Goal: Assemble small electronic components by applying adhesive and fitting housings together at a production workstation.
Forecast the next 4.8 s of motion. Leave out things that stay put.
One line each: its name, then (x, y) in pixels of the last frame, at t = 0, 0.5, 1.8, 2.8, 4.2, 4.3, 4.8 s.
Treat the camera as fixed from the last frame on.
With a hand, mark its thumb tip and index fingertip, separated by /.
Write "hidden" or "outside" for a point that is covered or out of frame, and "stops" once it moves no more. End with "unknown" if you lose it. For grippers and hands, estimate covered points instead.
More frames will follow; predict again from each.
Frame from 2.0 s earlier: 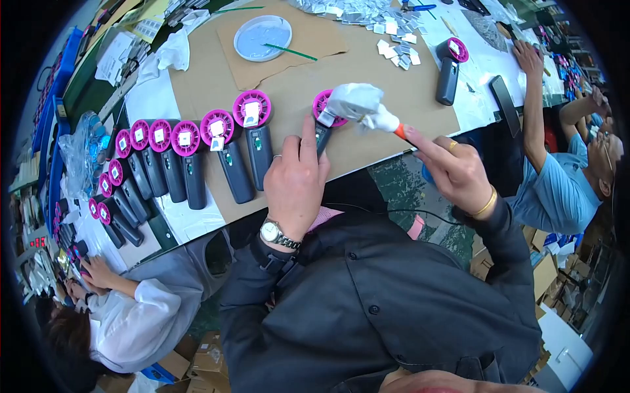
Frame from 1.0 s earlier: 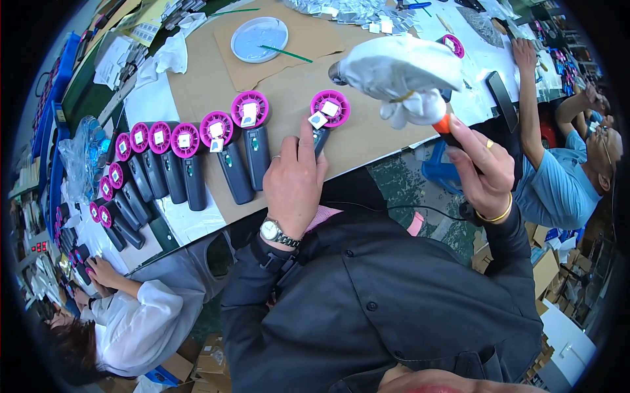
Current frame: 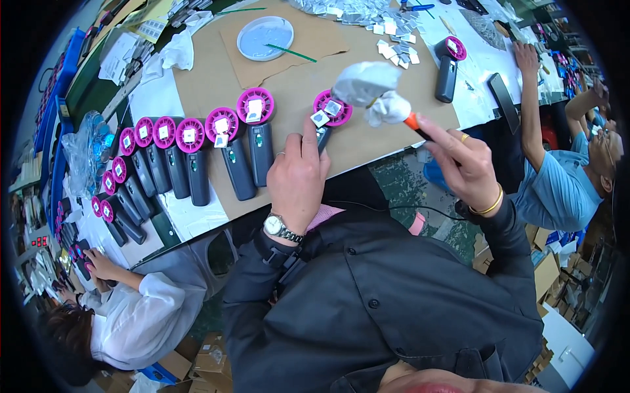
cloth-wrapped hammer with orange and black handle: (400, 113) (388, 120) (331, 109) (283, 96) (269, 114) (272, 107) (354, 82)
black handheld fan with pink grille: (258, 129) (258, 129) (264, 139) (270, 142) stops
left hand: (317, 154)/(308, 118) (318, 154)/(309, 118) (281, 160)/(251, 145) (250, 161)/(224, 150) (248, 161)/(219, 147) unknown
right hand: (431, 151)/(417, 120) (428, 152)/(407, 124) (382, 137)/(358, 108) (333, 124)/(295, 101) (331, 121)/(290, 107) (332, 121)/(291, 103) (398, 121)/(377, 86)

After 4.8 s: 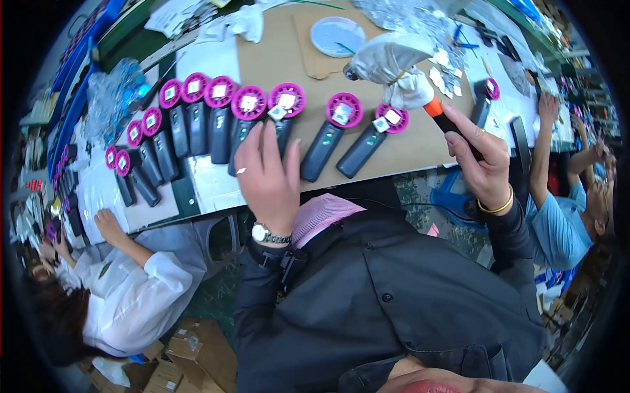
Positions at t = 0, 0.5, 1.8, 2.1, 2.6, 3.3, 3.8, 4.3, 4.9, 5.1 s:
cloth-wrapped hammer with orange and black handle: (421, 98) (462, 135) (449, 149) (448, 149) (466, 136) (448, 145) (462, 131) (468, 62) stops
black handheld fan with pink grille: (374, 137) (384, 134) (401, 136) (398, 137) (397, 137) (396, 135) (396, 134) (391, 135) stops
left hand: (298, 141)/(271, 123) (371, 161)/(372, 128) (381, 155)/(381, 129) (378, 155)/(379, 128) (378, 156)/(377, 129) (378, 155)/(377, 127) (378, 154)/(373, 125) (383, 158)/(359, 125) (384, 158)/(355, 122) (368, 152)/(356, 114)
right hand: (448, 140)/(442, 107) (478, 173)/(480, 145) (469, 183)/(469, 158) (470, 180)/(472, 157) (477, 173)/(479, 146) (467, 179)/(467, 154) (473, 167)/(473, 138) (474, 72)/(467, 62) (440, 85)/(447, 75) (395, 139)/(408, 130)

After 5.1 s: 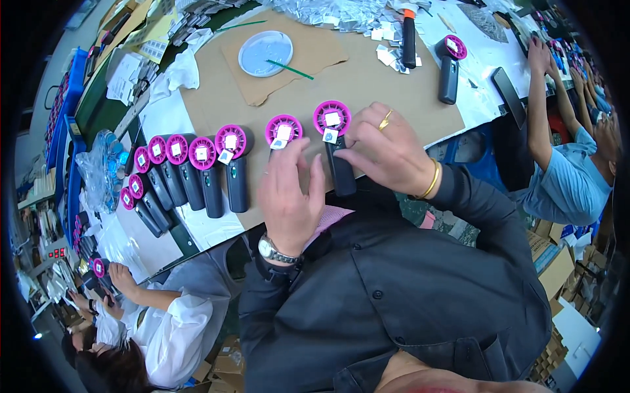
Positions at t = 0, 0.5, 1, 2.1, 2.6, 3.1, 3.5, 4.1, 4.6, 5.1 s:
black handheld fan with pink grille: (281, 147) (281, 147) (281, 147) (281, 147) (279, 157) (281, 157) (285, 158) (279, 195) stops
left hand: (323, 164)/(297, 132) (319, 144)/(312, 98) (324, 136)/(315, 92) (281, 152)/(264, 106) (280, 151)/(269, 105) (282, 151)/(267, 103) (287, 149)/(263, 103) (239, 167)/(214, 122) (223, 167)/(206, 124) (238, 154)/(210, 116)
right hand: (346, 144)/(352, 132) (346, 130)/(342, 118) (341, 122)/(338, 108) (317, 146)/(315, 129) (293, 138)/(285, 125) (292, 136)/(286, 127) (293, 135)/(288, 123) (271, 149)/(269, 137) (236, 156)/(224, 139) (241, 140)/(239, 128)

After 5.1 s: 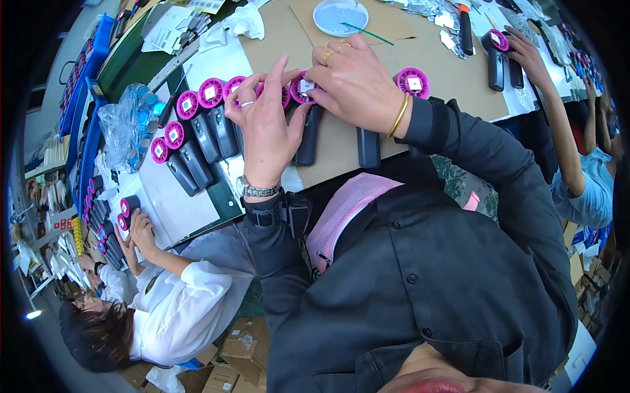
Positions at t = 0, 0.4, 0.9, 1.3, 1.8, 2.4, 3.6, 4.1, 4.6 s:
black handheld fan with pink grille: (413, 95) (413, 95) (413, 95) (413, 95) (423, 121) (427, 164) (428, 170) (414, 97) (428, 95)
black handheld fan with pink grille: (367, 138) (367, 138) (367, 138) (367, 138) (367, 138) (367, 138) (367, 138) (367, 138) (385, 122)
left hand: (307, 105)/(289, 57) (307, 105)/(288, 59) (312, 108)/(289, 65) (408, 106)/(406, 49) (415, 125)/(417, 71) (455, 204)/(416, 104) (461, 208)/(433, 118) (377, 129)/(323, 88) (384, 136)/(330, 94)
right hand: (315, 89)/(315, 78) (315, 90)/(312, 81) (331, 90)/(334, 86) (445, 74)/(436, 62) (414, 112)/(421, 61) (429, 194)/(445, 91) (433, 204)/(458, 102) (411, 75)/(430, 39) (385, 117)/(398, 51)

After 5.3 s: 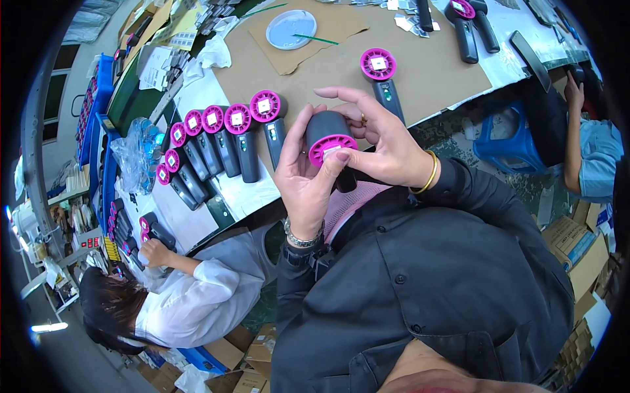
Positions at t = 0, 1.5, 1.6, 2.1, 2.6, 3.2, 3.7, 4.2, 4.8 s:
black handheld fan with pink grille: (333, 149) (319, 118) stops
black handheld fan with pink grille: (272, 127) (317, 168) (321, 173) (311, 150) (283, 141) (284, 139) (284, 139) (281, 138) (277, 141)
left hand: (347, 148)/(306, 104) (337, 183)/(292, 128) (338, 186)/(294, 134) (333, 165)/(266, 128) (294, 146)/(247, 135) (300, 142)/(246, 130) (301, 142)/(248, 130) (295, 139)/(248, 128) (273, 142)/(245, 131)
right hand: (329, 161)/(322, 83) (320, 193)/(301, 102) (323, 199)/(300, 113) (308, 147)/(300, 91) (359, 30)/(314, 43) (371, 38)/(344, 84) (372, 37)/(346, 81) outside/(396, 35) (444, 11)/(443, 80)

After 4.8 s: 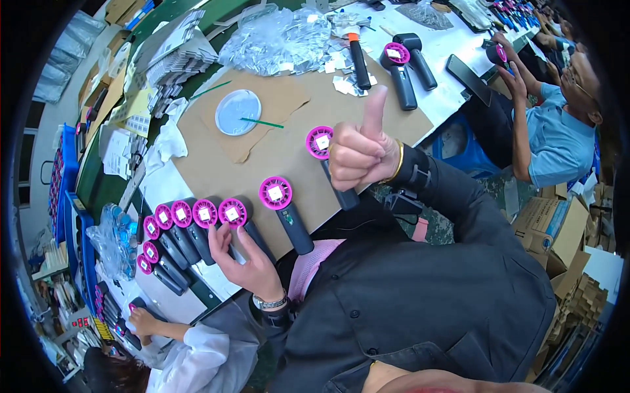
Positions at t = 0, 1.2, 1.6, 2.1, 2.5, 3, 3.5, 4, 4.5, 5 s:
black handheld fan with pink grille: (329, 162) (329, 162) (329, 162) (329, 162) (329, 162) (293, 185) (295, 188) stops
thin green applicator stick: (262, 123) (259, 119) (258, 93) (260, 104) (257, 104) (262, 94) (258, 88) (264, 87) (315, 143) (319, 156)
left hand: (240, 230)/(214, 223) (315, 174)/(293, 149) (307, 179)/(288, 159) (307, 180)/(283, 157) (307, 179)/(280, 155) (305, 177)/(273, 153) (305, 177)/(273, 154) (304, 178)/(269, 157) (303, 182)/(268, 158) (298, 179)/(268, 151)
right hand: (378, 81)/(383, 153) (266, 129)/(276, 112) (265, 89)/(269, 81) (266, 98)/(270, 98) (263, 98)/(269, 101) (271, 88)/(272, 86) (272, 82)/(282, 84) (291, 77)/(291, 85) (344, 130)/(340, 139) (344, 153)/(337, 147)

